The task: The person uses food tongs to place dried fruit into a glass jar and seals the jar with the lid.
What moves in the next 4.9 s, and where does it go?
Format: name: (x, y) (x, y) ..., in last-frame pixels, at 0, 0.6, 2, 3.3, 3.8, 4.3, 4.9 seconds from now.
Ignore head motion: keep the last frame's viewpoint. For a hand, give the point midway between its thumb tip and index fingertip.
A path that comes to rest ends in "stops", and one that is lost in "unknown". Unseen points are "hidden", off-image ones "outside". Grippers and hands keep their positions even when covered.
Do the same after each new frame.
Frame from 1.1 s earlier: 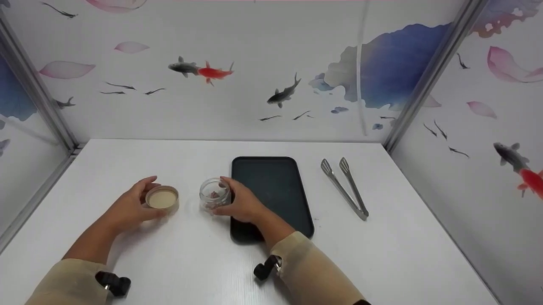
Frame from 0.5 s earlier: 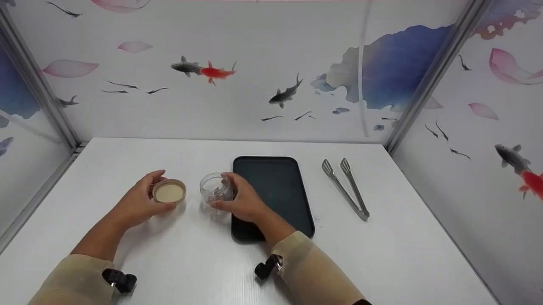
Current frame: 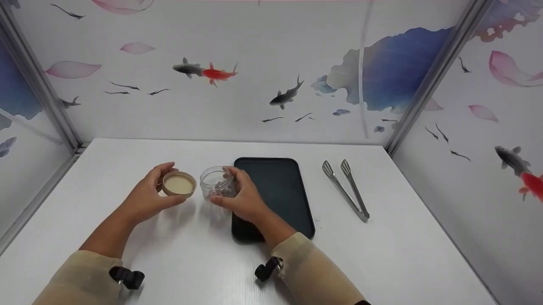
clear glass jar: (217, 185) (219, 184) (221, 184) (226, 187) stops
round beige jar lid: (179, 185) (182, 176) (200, 172) (214, 178) stops
left hand: (186, 181) (190, 173) (213, 170) (224, 175) stops

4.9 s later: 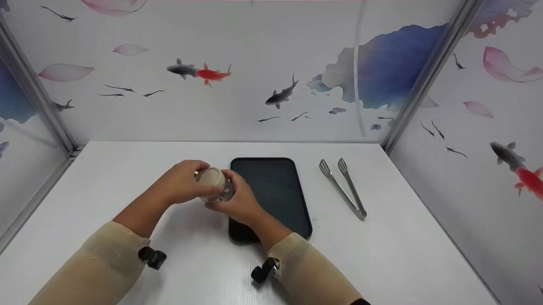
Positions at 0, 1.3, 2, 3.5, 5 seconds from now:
clear glass jar: (225, 190) (224, 190) (225, 189) (226, 189) (212, 190)
left hand: (221, 178) (222, 182) (220, 179) (220, 177) (209, 180)

